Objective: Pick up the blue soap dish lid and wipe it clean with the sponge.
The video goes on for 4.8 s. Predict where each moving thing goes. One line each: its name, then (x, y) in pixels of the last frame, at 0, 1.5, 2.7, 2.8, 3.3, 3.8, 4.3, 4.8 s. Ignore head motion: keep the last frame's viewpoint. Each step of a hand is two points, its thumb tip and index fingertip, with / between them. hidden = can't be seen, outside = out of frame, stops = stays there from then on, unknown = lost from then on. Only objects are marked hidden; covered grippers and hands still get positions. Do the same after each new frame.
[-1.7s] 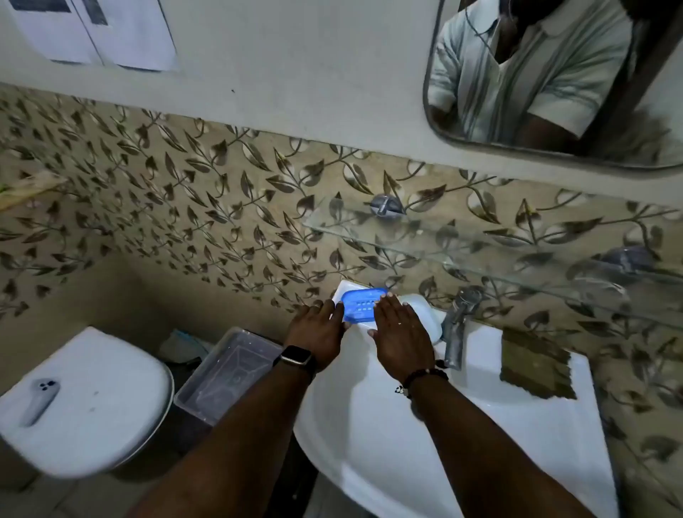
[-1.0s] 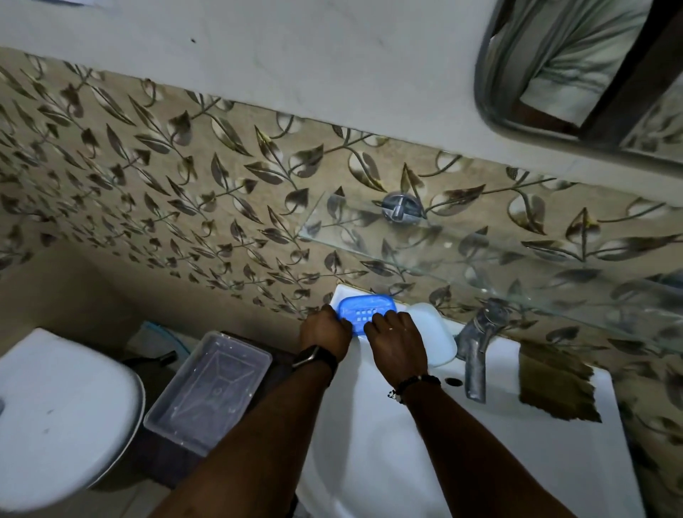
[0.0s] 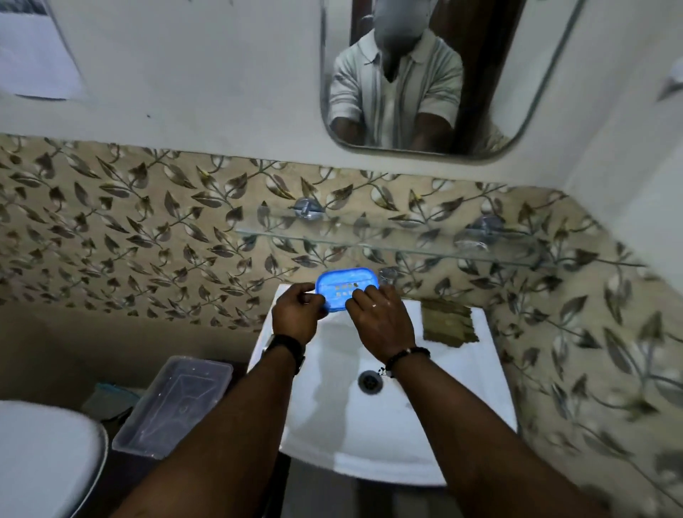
blue perforated soap dish lid: (347, 289) (385, 310) (385, 314) (389, 325) (383, 317) (378, 308) (380, 299) (385, 290)
olive-brown sponge cloth: (448, 323) (441, 313) (400, 291) (396, 297) (393, 303) (394, 292) (402, 284) (368, 308)
left hand: (321, 302)/(318, 291) (357, 314)/(353, 305) (378, 311)/(378, 307) (377, 318)/(378, 309) (367, 317)/(370, 312) (355, 308)/(357, 302) (356, 300)/(355, 293) (358, 305)/(360, 298)
right hand: (366, 306)/(359, 313) (443, 335)/(436, 331) (406, 314)/(399, 305) (398, 324)/(388, 308) (412, 315)/(405, 308) (408, 306)/(405, 304) (414, 293)/(416, 292) (371, 305)/(357, 304)

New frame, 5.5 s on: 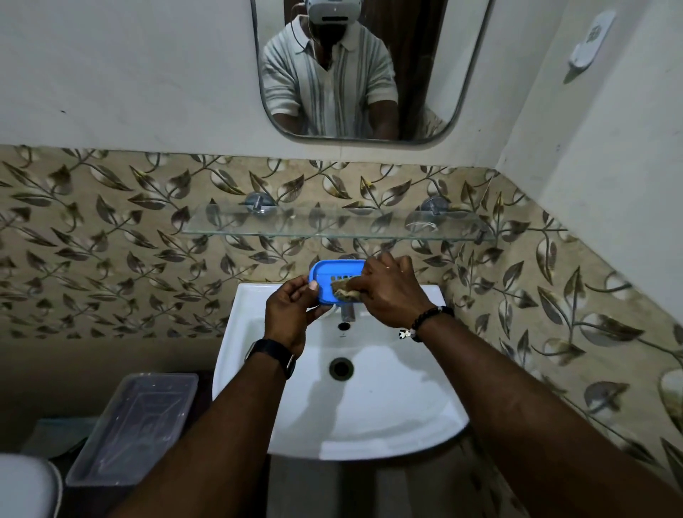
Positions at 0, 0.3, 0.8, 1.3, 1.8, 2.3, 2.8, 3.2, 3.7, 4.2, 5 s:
blue perforated soap dish lid: (338, 280) (335, 277) (331, 272) (333, 286) (338, 280) (334, 286) (335, 289) (338, 293) (333, 288) (343, 288) (350, 264)
olive-brown sponge cloth: (346, 289) (332, 295) (338, 272) (355, 271) (336, 296) (346, 288) (350, 284) (354, 304) (345, 297) (359, 274) (376, 278)
left hand: (315, 286)/(317, 282) (318, 290)/(320, 284) (314, 279)/(315, 275) (307, 290)/(308, 283) (312, 285)/(313, 281) (314, 287)/(315, 283) (317, 291)/(317, 286) (314, 292)/(314, 288) (315, 284)/(319, 270) (334, 289)/(330, 286) (332, 278)/(331, 277)
right hand: (349, 287)/(344, 283) (341, 291)/(326, 290) (354, 291)/(343, 281) (367, 287)/(360, 279) (339, 297)/(328, 287) (354, 294)/(350, 286) (359, 290)/(357, 282) (355, 300)/(364, 305) (361, 307)/(345, 290) (371, 280)/(352, 259) (377, 264)/(378, 251)

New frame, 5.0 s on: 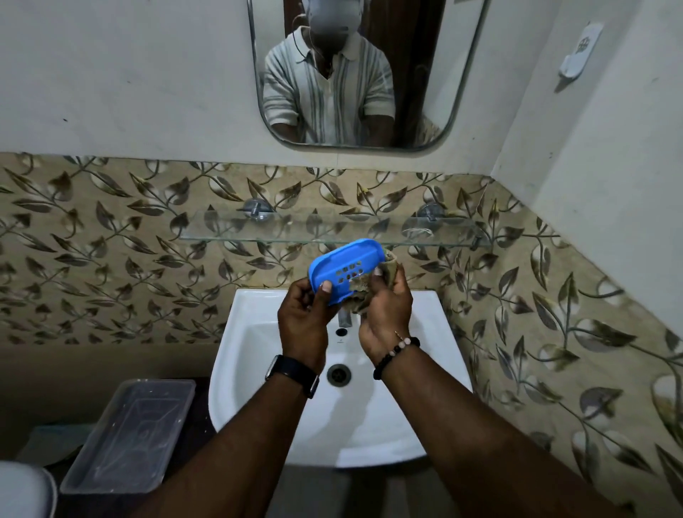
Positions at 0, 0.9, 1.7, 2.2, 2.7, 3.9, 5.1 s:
blue perforated soap dish lid: (346, 270) (343, 287) (339, 299) (338, 298) (334, 284) (365, 300) (274, 291)
olive-brown sponge cloth: (371, 284) (373, 290) (353, 284) (352, 284) (351, 284) (396, 321) (314, 322)
left hand: (328, 284)/(327, 283) (333, 290)/(333, 288) (332, 298)/(343, 296) (325, 297)/(336, 295) (309, 286)/(319, 286) (339, 313)/(346, 294) (241, 296)/(240, 289)
right hand: (373, 270)/(373, 257) (376, 277)/(369, 275) (354, 296)/(350, 276) (356, 300)/(344, 287) (355, 302)/(345, 289) (389, 286)/(370, 294) (305, 293)/(308, 302)

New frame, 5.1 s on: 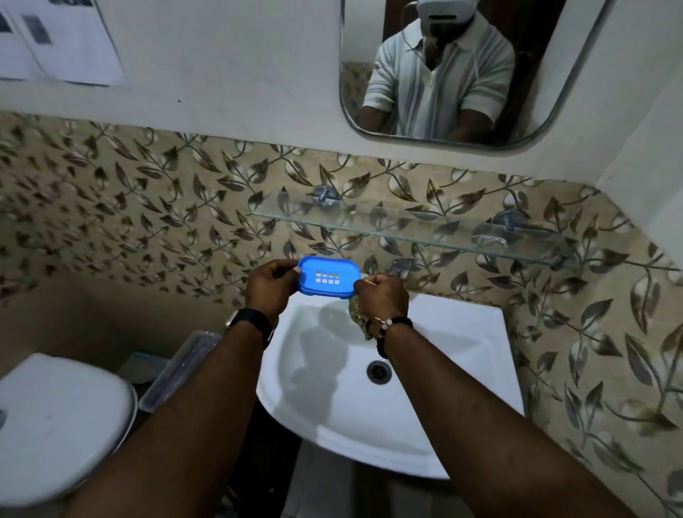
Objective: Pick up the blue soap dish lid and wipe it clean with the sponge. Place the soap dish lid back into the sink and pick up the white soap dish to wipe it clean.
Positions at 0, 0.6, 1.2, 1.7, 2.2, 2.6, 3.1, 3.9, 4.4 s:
blue perforated soap dish lid: (329, 277) (313, 285) (317, 288) stops
olive-brown sponge cloth: (360, 314) (336, 318) (333, 325) (334, 328) (337, 316) (331, 300) (371, 305) (476, 328) (467, 322)
left hand: (296, 275)/(296, 268) (288, 288)/(287, 280) (304, 291)/(293, 281) (308, 295)/(298, 279) (310, 281)/(308, 282) (320, 275)/(322, 284) (356, 288)/(359, 289) (454, 333)/(473, 310) (453, 316)/(458, 302)
right hand: (355, 284)/(357, 292) (331, 287)/(332, 294) (331, 287)/(334, 295) (331, 289)/(338, 291) (337, 278)/(336, 287) (332, 262)/(330, 268) (388, 301)/(392, 291) (501, 323)/(505, 305) (498, 316)/(493, 307)

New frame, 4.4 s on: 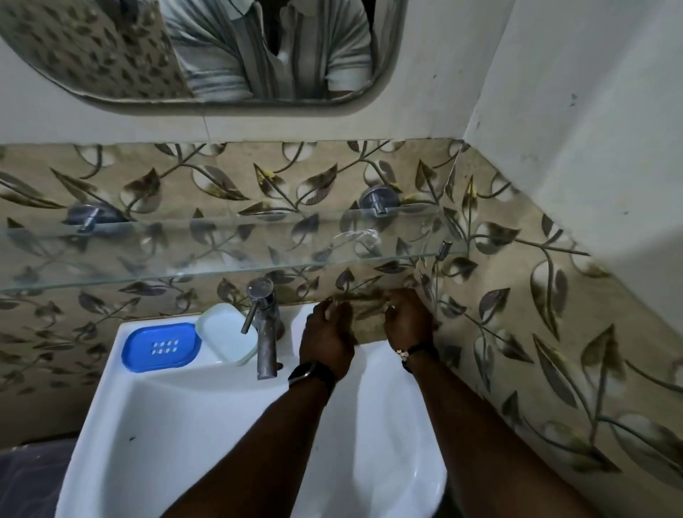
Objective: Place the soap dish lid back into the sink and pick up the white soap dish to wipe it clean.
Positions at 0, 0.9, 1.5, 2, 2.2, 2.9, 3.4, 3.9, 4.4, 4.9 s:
olive-brown sponge cloth: (366, 317) (355, 305) (362, 319) stops
white soap dish: (227, 333) (227, 333) (227, 333) (227, 333) (227, 333) (227, 333) (211, 343) (210, 415) (239, 451) (254, 436)
left hand: (346, 327)/(348, 306) (361, 344)/(365, 315) (209, 352)/(192, 308) (151, 392)/(139, 349) (174, 397)/(163, 361) (196, 370)/(210, 359) (184, 387)/(197, 376) (182, 455)/(201, 436) (206, 451)/(231, 420) (238, 410)/(245, 402)
right hand: (394, 308)/(387, 298) (373, 342)/(372, 308) (230, 336)/(245, 286) (167, 380)/(197, 328) (187, 395)/(198, 356) (231, 368)/(228, 365) (229, 396)/(222, 391) (230, 450)/(226, 449) (244, 444)/(235, 464) (267, 413)/(260, 434)

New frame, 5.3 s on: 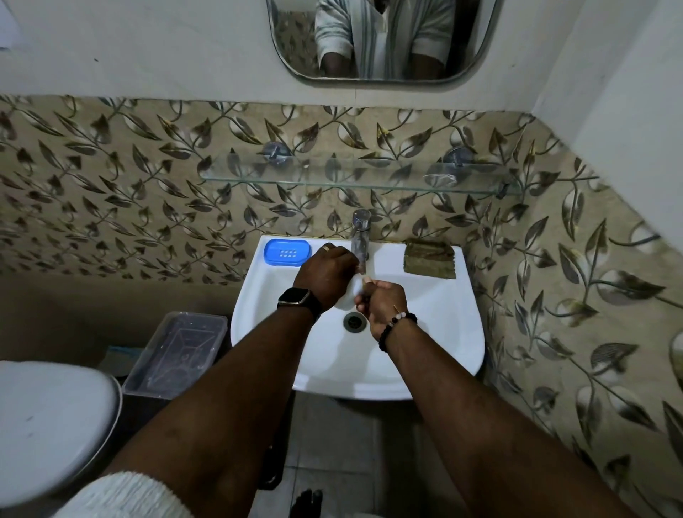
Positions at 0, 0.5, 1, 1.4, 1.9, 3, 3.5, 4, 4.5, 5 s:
olive-brown sponge cloth: (429, 258) (429, 258) (429, 258) (429, 258) (426, 255) (370, 255) (362, 252) (355, 251) (342, 253) (329, 266)
white soap dish: (356, 287) (324, 272) (336, 271) (342, 272) (370, 273) (351, 276) (335, 265) (327, 260) (330, 277) (325, 262)
left hand: (352, 267)/(353, 268) (299, 248)/(303, 260) (311, 274)/(314, 273) (315, 276)/(317, 276) (340, 278)/(342, 278) (346, 270)/(351, 267) (329, 262)/(337, 259) (320, 255)/(327, 253) (320, 262)/(328, 258) (309, 258)/(314, 249)
right hand: (363, 284)/(358, 287) (342, 288)/(342, 296) (364, 288)/(358, 279) (424, 261)/(423, 254) (418, 264)/(420, 250) (362, 274)/(358, 269) (331, 279)/(356, 260) (341, 282)/(344, 258) (339, 294)/(321, 267) (336, 286)/(335, 266)

